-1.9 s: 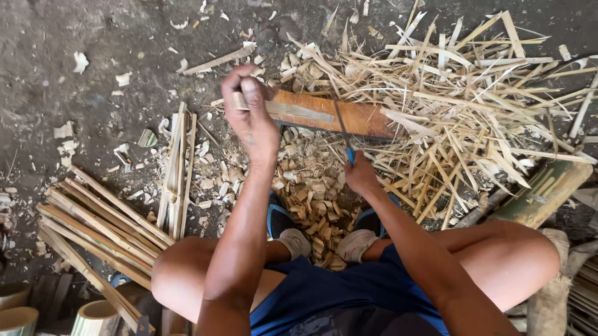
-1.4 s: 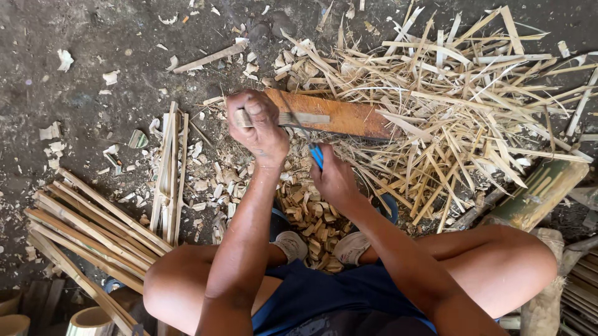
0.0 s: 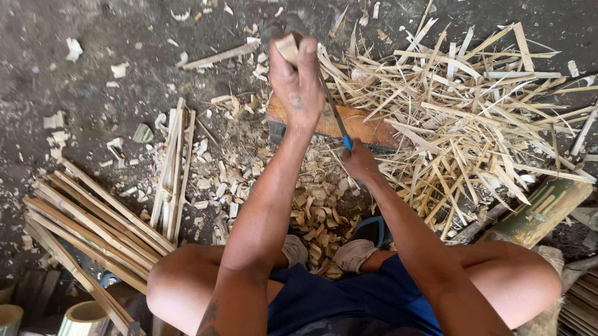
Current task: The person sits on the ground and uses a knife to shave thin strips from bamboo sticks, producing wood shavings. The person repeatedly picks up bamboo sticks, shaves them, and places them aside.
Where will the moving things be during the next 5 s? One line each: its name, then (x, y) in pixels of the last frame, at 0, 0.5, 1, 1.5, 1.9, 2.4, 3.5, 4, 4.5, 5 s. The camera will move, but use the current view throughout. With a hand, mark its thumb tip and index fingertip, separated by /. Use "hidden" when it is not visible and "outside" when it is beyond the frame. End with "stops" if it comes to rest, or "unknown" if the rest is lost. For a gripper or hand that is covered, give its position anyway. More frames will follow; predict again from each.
long knife with blue handle: (336, 114) (327, 107) (323, 96) (321, 91) (345, 132) (287, 114) (213, 172) (208, 165) (256, 125) (376, 113)
split bamboo stick: (295, 61) (272, 65) (290, 56) (268, 49) (283, 76) (208, 140) (235, 264) hidden hidden hidden
split bamboo stick: hidden hidden hidden hidden hidden hidden (177, 177) (182, 170) (153, 119) (312, 78)
left hand: (306, 43)/(305, 52) (259, 31)/(265, 36) (295, 40)/(297, 43) (274, 21)/(278, 27) (263, 21)/(264, 22) (191, 22)/(192, 27) (213, 204)/(212, 204) (192, 197)/(191, 189) (149, 110)/(137, 95) (301, 28)/(286, 13)
right hand: (343, 150)/(349, 144) (337, 149)/(343, 141) (335, 152)/(340, 145) (334, 156)/(339, 150) (352, 169)/(364, 156) (313, 157)/(318, 157) (248, 197)/(253, 195) (245, 194)/(251, 192) (283, 175)/(284, 170) (373, 175)/(374, 170)

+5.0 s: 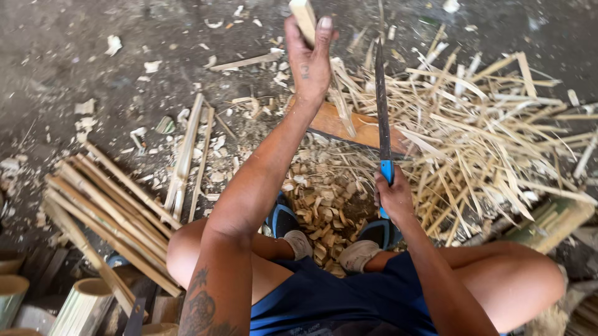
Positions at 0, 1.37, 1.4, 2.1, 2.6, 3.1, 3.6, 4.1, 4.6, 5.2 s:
long knife with blue handle: (383, 117) (347, 84) (348, 82) (349, 111) (349, 124) (362, 143) (365, 87) (365, 83) (361, 112) (351, 96)
split bamboo stick: (327, 75) (343, 95) (340, 99) (339, 98) (331, 96) (311, 100) (344, 94) (354, 92) (358, 90) (345, 83)
left hand: (321, 27)/(310, 15) (334, 84)/(338, 85) (335, 83)/(338, 85) (315, 70)/(322, 75) (304, 76)/(313, 83) (273, 78)/(286, 84) (341, 79)/(337, 76) (358, 82)/(353, 78) (358, 73)/(354, 71) (327, 60)/(326, 56)
right hand: (377, 174)/(377, 171) (371, 152)/(373, 141) (372, 151)/(374, 139) (354, 156)/(361, 150) (359, 156)/(366, 146) (362, 171)/(374, 160) (377, 157)/(382, 146) (372, 143)/(376, 134) (359, 142)/(367, 137) (352, 140)/(356, 142)

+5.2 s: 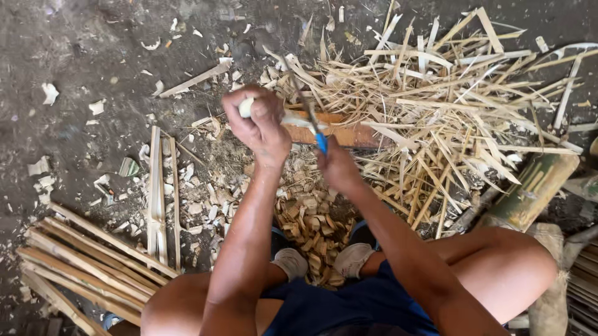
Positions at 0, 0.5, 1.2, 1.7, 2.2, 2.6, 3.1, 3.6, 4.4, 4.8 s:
long knife with blue handle: (306, 107) (300, 108) (311, 105) (318, 140) (320, 148) (326, 147) (328, 151) (343, 148) (316, 133) (323, 123)
split bamboo stick: (282, 116) (265, 115) (281, 128) (274, 103) (273, 110) (277, 110) (311, 197) (293, 96) (266, 138) (267, 138)
left hand: (253, 100)/(254, 91) (228, 121)/(232, 107) (263, 102)/(257, 85) (277, 98)/(271, 77) (272, 92)/(266, 69) (263, 90)/(277, 78) (316, 146)/(316, 145) (298, 88)/(299, 80) (218, 145)/(229, 132) (230, 137)/(236, 124)
right hand: (318, 152)/(323, 152) (320, 157)/(326, 146) (339, 172)/(343, 157) (330, 175)/(334, 164) (327, 165)/(333, 155) (338, 177)/(347, 164) (340, 183)/(346, 176) (348, 182)/(350, 181) (322, 169)/(329, 155) (333, 163)/(341, 154)

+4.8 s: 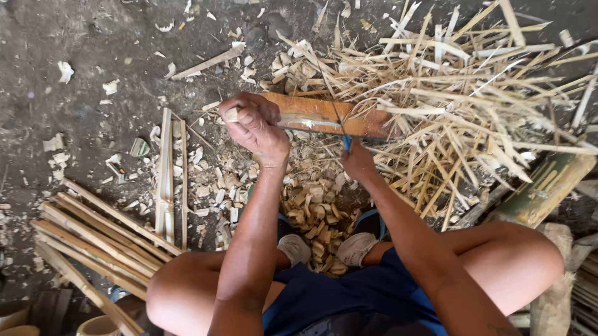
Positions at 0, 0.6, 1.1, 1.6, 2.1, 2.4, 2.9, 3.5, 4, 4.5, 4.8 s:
long knife with blue handle: (336, 112) (312, 107) (332, 120) (309, 125) (323, 130) (332, 132) (345, 136) (336, 122) (326, 102) (320, 107) (343, 124)
split bamboo stick: (281, 119) (289, 115) (290, 116) (287, 121) (293, 115) (289, 110) (295, 104) (289, 87) (277, 69) (263, 63) (276, 84)
left hand: (245, 116)/(251, 105) (254, 113)/(258, 105) (269, 99)/(256, 93) (266, 111)/(256, 104) (273, 115)/(258, 91) (267, 116)/(245, 80) (285, 82)/(286, 71) (287, 68)/(294, 69) (277, 50)/(283, 48) (260, 41)/(271, 44) (252, 27)/(264, 28)
right hand: (344, 152)/(353, 144) (331, 160)/(336, 150) (344, 163)/(348, 152) (330, 158)/(334, 152) (329, 158)/(334, 151) (338, 164)/(344, 153) (356, 177)/(367, 164) (340, 147)/(348, 143) (339, 150)/(344, 145) (339, 154)/(344, 150) (351, 161)/(358, 153)

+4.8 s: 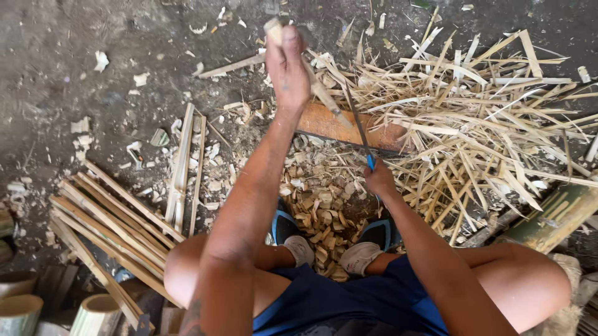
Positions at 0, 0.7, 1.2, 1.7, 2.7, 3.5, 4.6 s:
long knife with blue handle: (361, 131) (275, 140) (237, 176) (239, 164) (373, 108) (386, 96) (366, 116)
split bamboo stick: (310, 78) (230, 189) (251, 269) hidden hidden hidden hidden
pale split bamboo stick: hidden hidden (194, 182) (194, 180) (324, 83) (350, 115) (367, 105)
left hand: (292, 25)/(303, 27) (238, 123)/(224, 98) (245, 215)/(246, 215) (219, 204)/(214, 194) (313, 13)/(310, 1) (342, 82)/(346, 73) (367, 81)/(364, 76)
right hand: (365, 167)/(373, 161) (303, 175)/(307, 172) (274, 200)/(279, 197) (268, 192)/(272, 190) (379, 175)/(385, 161) (389, 159)/(393, 145) (371, 154)/(375, 147)

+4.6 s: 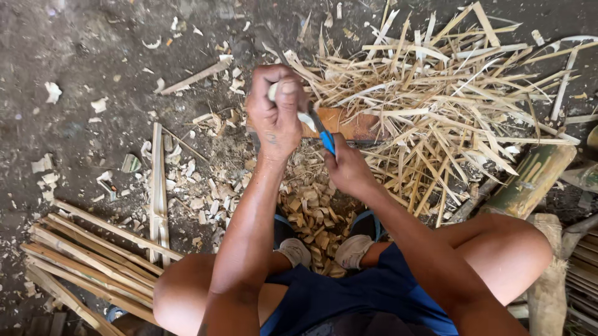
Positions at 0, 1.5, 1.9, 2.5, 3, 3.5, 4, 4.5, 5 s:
long knife with blue handle: (313, 114) (302, 97) (290, 106) (334, 126) (335, 87) (325, 101) (311, 102) (315, 121) (319, 117)
pale split bamboo stick: (294, 107) (278, 100) (273, 96) (268, 114) (298, 102) (294, 106) (283, 96) (264, 103) (278, 101)
left hand: (288, 83)/(288, 77) (250, 69)/(258, 71) (231, 70)/(243, 71) (224, 88)/(236, 83) (294, 83)/(288, 79) (286, 87)/(282, 86) (269, 72)/(268, 73) (232, 91)/(236, 89) (252, 82)/(256, 82)
right hand: (324, 150)/(328, 143) (320, 148)/(324, 143) (319, 147)/(324, 137) (349, 161)/(357, 157) (351, 158)/(358, 139) (334, 147)/(334, 139) (329, 151)/(332, 144) (326, 154)/(331, 144) (334, 159)/(339, 149)

